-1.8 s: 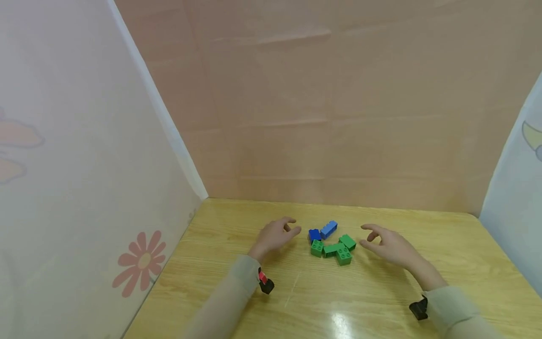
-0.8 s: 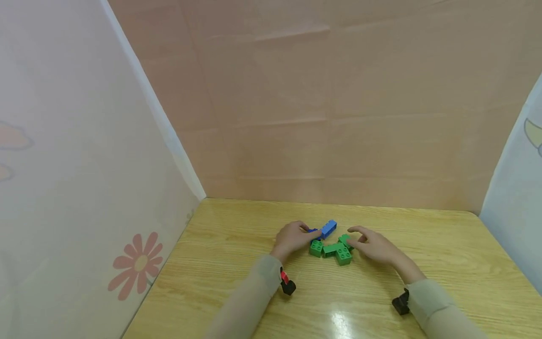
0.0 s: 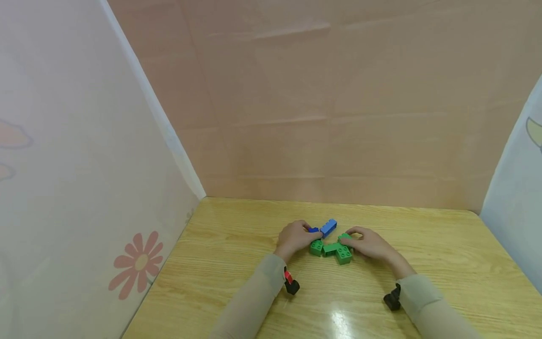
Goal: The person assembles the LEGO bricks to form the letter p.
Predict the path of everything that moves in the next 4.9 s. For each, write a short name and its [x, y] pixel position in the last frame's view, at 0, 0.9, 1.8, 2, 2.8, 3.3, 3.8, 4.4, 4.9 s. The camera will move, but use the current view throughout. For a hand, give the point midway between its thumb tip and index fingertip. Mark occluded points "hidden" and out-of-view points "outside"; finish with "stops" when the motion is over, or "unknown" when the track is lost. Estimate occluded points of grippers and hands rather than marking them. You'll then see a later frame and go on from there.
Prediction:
dark blue square brick: [314, 231] [312, 231] [309, 230] [308, 230] [306, 229] [307, 231] [309, 237] [313, 242] [317, 250]
left hand: [322, 236] [321, 235] [317, 233] [315, 233] [311, 230] [312, 233] [314, 237] [317, 244] [321, 252]
right hand: [348, 240] [347, 241] [355, 235] [357, 234] [361, 235] [363, 236] [363, 238] [362, 244] [359, 251]

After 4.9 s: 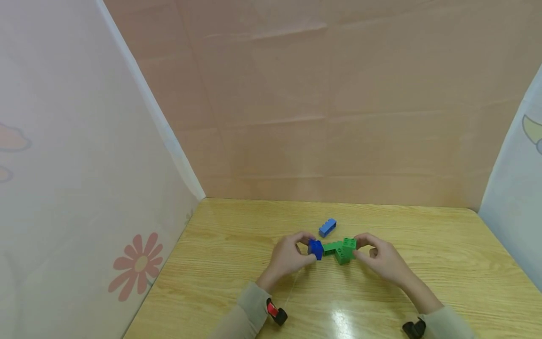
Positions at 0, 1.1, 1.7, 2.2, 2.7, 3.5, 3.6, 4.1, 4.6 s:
dark blue square brick: [316, 250] [328, 269] [329, 274] [330, 278] [330, 280] stops
green square brick: [349, 247] [342, 256] [337, 262] [333, 265] stops
left hand: [321, 252] [332, 273] [334, 278] [334, 278] [333, 279] [337, 277] stops
right hand: [358, 250] [350, 259] [345, 267] [341, 269] [339, 270] stops

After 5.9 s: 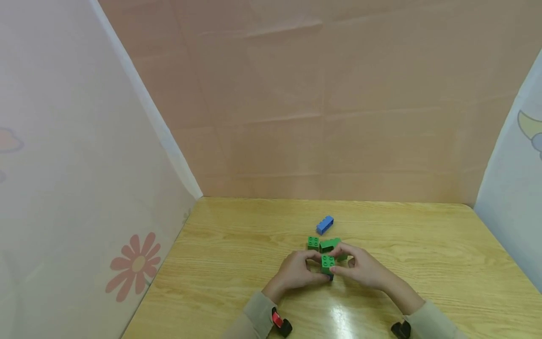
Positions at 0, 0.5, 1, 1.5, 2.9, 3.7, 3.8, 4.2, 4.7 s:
right hand: [335, 268] [335, 265] [342, 254] [346, 243] [334, 245] [335, 247] [335, 247] [337, 243] [339, 240]

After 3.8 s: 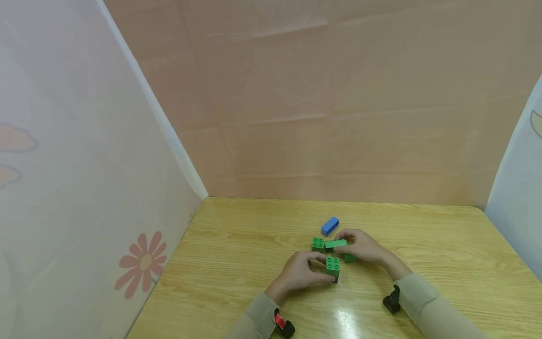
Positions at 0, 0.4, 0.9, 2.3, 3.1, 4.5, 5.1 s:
long green brick: [336, 245] [338, 240] [340, 238] [342, 245] [341, 255] [340, 261] [340, 261]
right hand: [340, 249] [342, 245] [344, 242] [345, 247] [344, 259] [342, 267] [342, 267]

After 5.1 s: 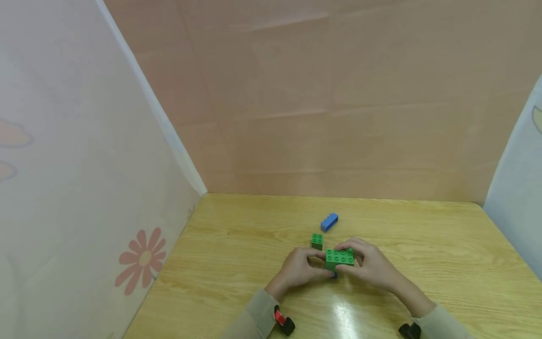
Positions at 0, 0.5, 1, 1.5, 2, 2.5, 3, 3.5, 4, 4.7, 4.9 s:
green square brick: [350, 251] [350, 251] [350, 251] [350, 251] [350, 247] [350, 246] [351, 245] [351, 243] [352, 241] stops
right hand: [342, 263] [349, 263] [357, 254] [358, 247] [356, 251] [357, 250] [357, 249] [359, 245] [360, 243] stops

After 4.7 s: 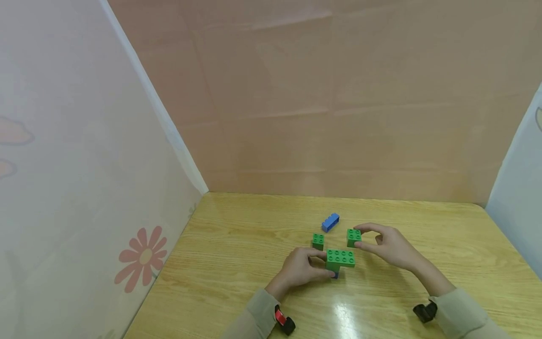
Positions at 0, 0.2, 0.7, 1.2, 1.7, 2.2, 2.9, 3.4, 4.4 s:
green square brick: [354, 237] [353, 237] [349, 237] [344, 240] [340, 245] [336, 250] stops
right hand: [361, 240] [360, 240] [357, 240] [351, 243] [347, 247] [342, 252] stops

